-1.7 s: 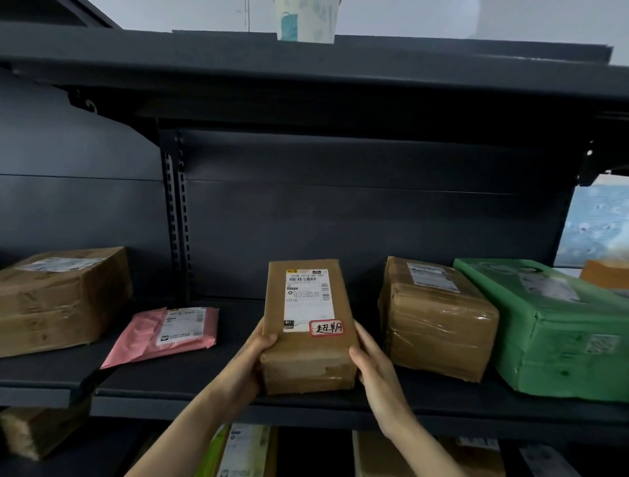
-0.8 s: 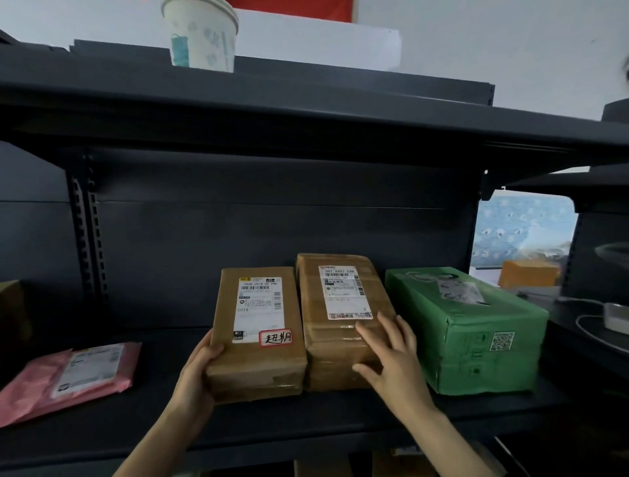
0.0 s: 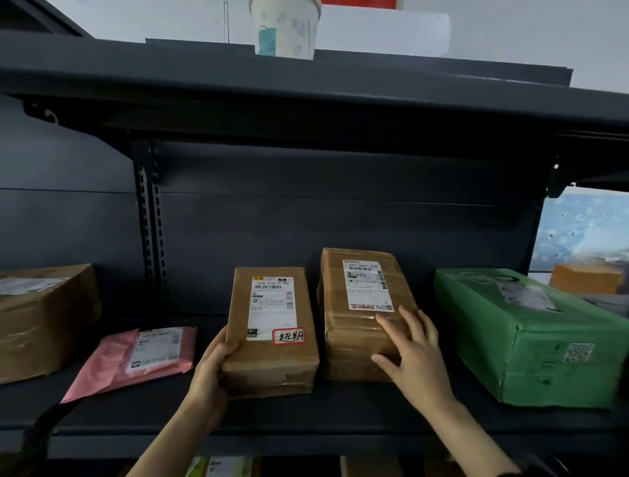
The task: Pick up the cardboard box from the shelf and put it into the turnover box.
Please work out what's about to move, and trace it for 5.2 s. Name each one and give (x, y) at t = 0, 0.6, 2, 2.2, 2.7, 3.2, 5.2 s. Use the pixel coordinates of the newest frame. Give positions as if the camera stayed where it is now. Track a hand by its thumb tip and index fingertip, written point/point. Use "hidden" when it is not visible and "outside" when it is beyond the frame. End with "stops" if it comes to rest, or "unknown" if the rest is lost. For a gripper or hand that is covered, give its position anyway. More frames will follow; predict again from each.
cardboard box with red-bordered sticker: (270, 329) (268, 318) (483, 348) (479, 345) (492, 382) outside hidden
large tape-wrapped brown box: (366, 313) (368, 327) (382, 331) stops
left hand: (237, 342)/(246, 322) (230, 332)/(244, 310) (464, 389)/(416, 340) (461, 386)/(412, 337) (472, 441)/(431, 375) outside unknown
right hand: (372, 356)/(379, 314) (380, 357)/(391, 311) (557, 363)/(550, 323) (559, 365)/(552, 324) (574, 413)/(572, 361) outside outside/(484, 461)

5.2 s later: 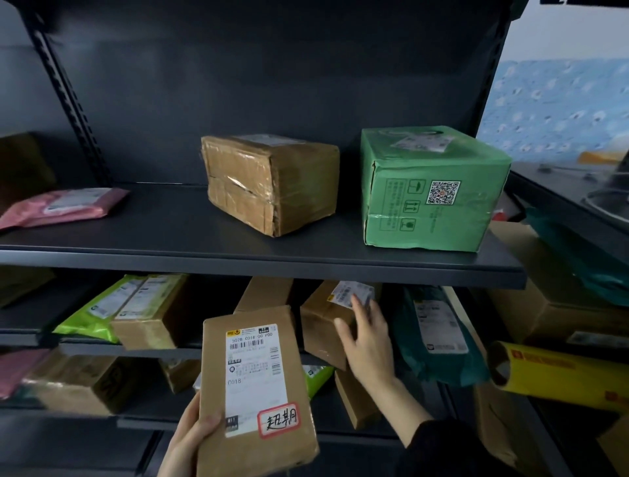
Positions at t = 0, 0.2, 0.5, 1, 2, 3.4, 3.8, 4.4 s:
cardboard box with red-bordered sticker: hidden (256, 389) (232, 402) (232, 384) (214, 377) (161, 399) (157, 392) (151, 382)
brown box with folded-over white label: (334, 320) (326, 317) (326, 323) (315, 314) (321, 312) (360, 317) stops
cardboard box with blue-bordered sticker: (265, 294) (265, 294) (265, 294) (265, 294) (265, 294) (265, 294) (251, 298) (284, 315)
right hand: (336, 319)/(352, 293) (333, 335)/(326, 303) (346, 353)/(336, 320) (288, 349)/(331, 315) (302, 352)/(313, 331) (286, 338)/(293, 311) (226, 312)/(252, 291) (267, 349)/(272, 320)

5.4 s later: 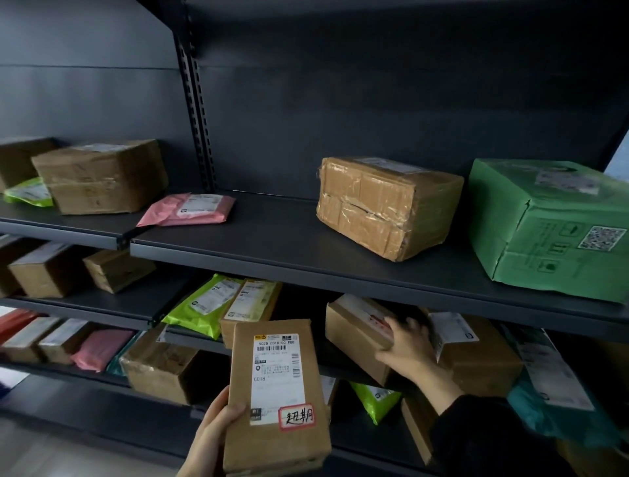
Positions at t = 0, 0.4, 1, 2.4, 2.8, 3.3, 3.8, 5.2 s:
cardboard box with red-bordered sticker: (276, 395) (290, 387) (301, 381) (218, 427) outside outside outside outside
cardboard box with blue-bordered sticker: (364, 334) (371, 335) (371, 345) (316, 389) (106, 426) outside outside outside
left hand: (252, 417)/(254, 385) (260, 397)/(268, 374) (273, 392)/(275, 372) (180, 462)/(188, 418) outside outside outside outside
right hand: (373, 353)/(386, 316) (358, 378)/(357, 354) (376, 364)/(401, 342) (333, 399)/(343, 370) (184, 419)/(198, 381) outside outside outside

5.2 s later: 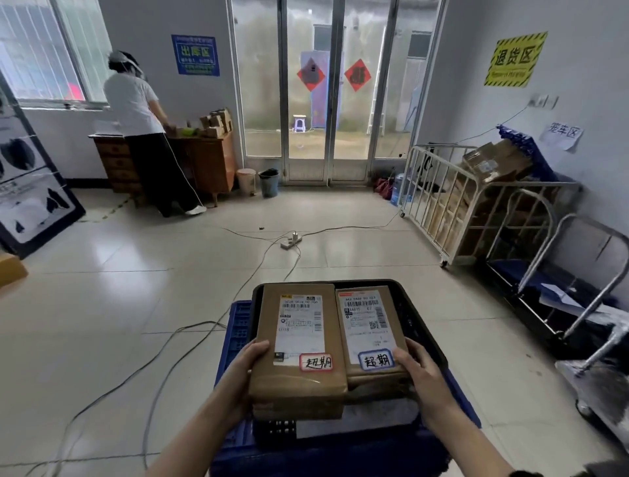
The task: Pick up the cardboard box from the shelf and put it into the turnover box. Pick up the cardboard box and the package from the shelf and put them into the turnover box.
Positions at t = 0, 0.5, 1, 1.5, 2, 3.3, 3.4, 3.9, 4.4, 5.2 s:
cardboard box with red-bordered sticker: (298, 348) (297, 320) (289, 328) (288, 340) stops
cardboard box with blue-bordered sticker: (371, 340) (340, 325) (325, 339) (323, 338) (322, 336) (358, 329) (367, 328) (379, 329) (379, 319) (379, 323)
left hand: (274, 346)/(281, 345) (278, 322)/(280, 327) (271, 330)/(267, 333) (278, 345)/(267, 342) (291, 354)/(271, 340) (341, 329)/(344, 321) (348, 331)/(352, 319) (368, 335)/(368, 324) (357, 324)/(354, 311) (381, 350)/(387, 330)
right hand: (390, 352)/(394, 338) (353, 329)/(355, 322) (337, 337)/(339, 335) (336, 332)/(338, 328) (326, 335)/(338, 329) (364, 331)/(372, 328) (374, 332)/(380, 329) (388, 330)/(397, 323) (388, 324)/(397, 314) (428, 375)/(452, 359)

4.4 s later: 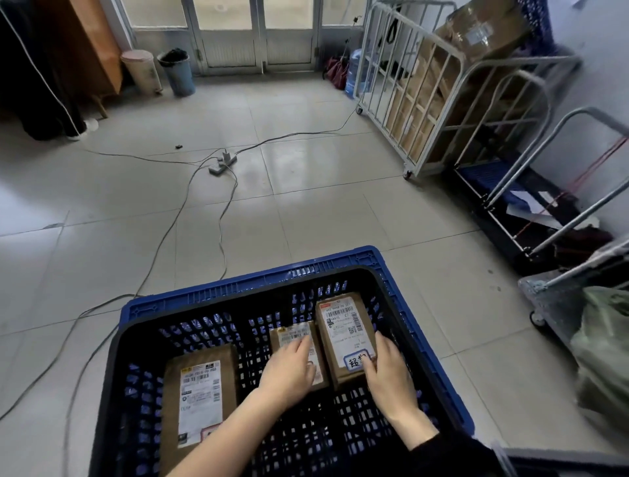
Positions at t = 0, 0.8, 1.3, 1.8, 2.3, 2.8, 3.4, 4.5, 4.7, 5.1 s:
left hand: (313, 359)/(308, 328) outside/(375, 457) outside unknown
right hand: (363, 352)/(376, 326) outside unknown

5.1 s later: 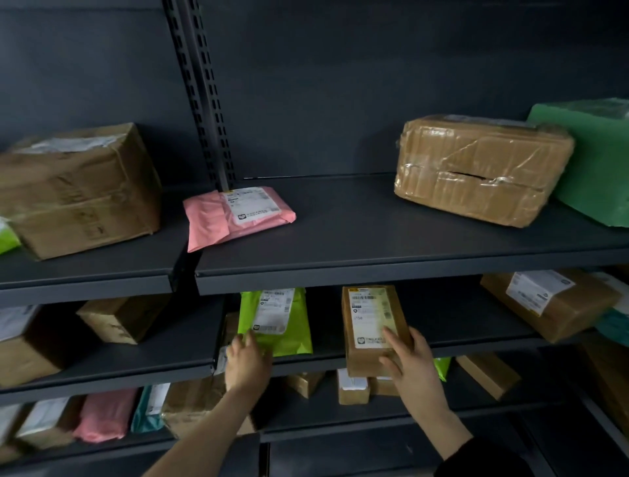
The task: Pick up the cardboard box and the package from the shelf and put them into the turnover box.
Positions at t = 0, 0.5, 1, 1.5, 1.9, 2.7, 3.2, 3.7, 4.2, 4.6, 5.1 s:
small box with yellow-stained label: (374, 328) (360, 328) (360, 328) (362, 318) stops
lime green mailer bag: (275, 320) (286, 331) (296, 342) (299, 326) (294, 326) stops
small narrow cardboard box with red sticker: (122, 318) (122, 318) (122, 318) (122, 318) (122, 318) (122, 318) (116, 324) (118, 335) (154, 344) (135, 339) (100, 341)
left hand: (268, 348)/(248, 329) (257, 367)/(267, 351) (257, 379)/(273, 358) (274, 364)/(260, 331) (222, 404)/(212, 366) (55, 382)/(49, 343) (98, 345)/(104, 319) (89, 396)/(110, 349) (26, 393)/(39, 354) (20, 394)/(35, 355) outside
right hand: (382, 357)/(383, 323) (372, 367)/(368, 335) (373, 360)/(368, 332) (368, 359)/(374, 325) (303, 383)/(312, 344) (113, 365)/(139, 335) (109, 339)/(131, 315) (109, 351)/(166, 336) (158, 346)/(193, 351) (96, 368)/(142, 326) (93, 350)/(121, 335)

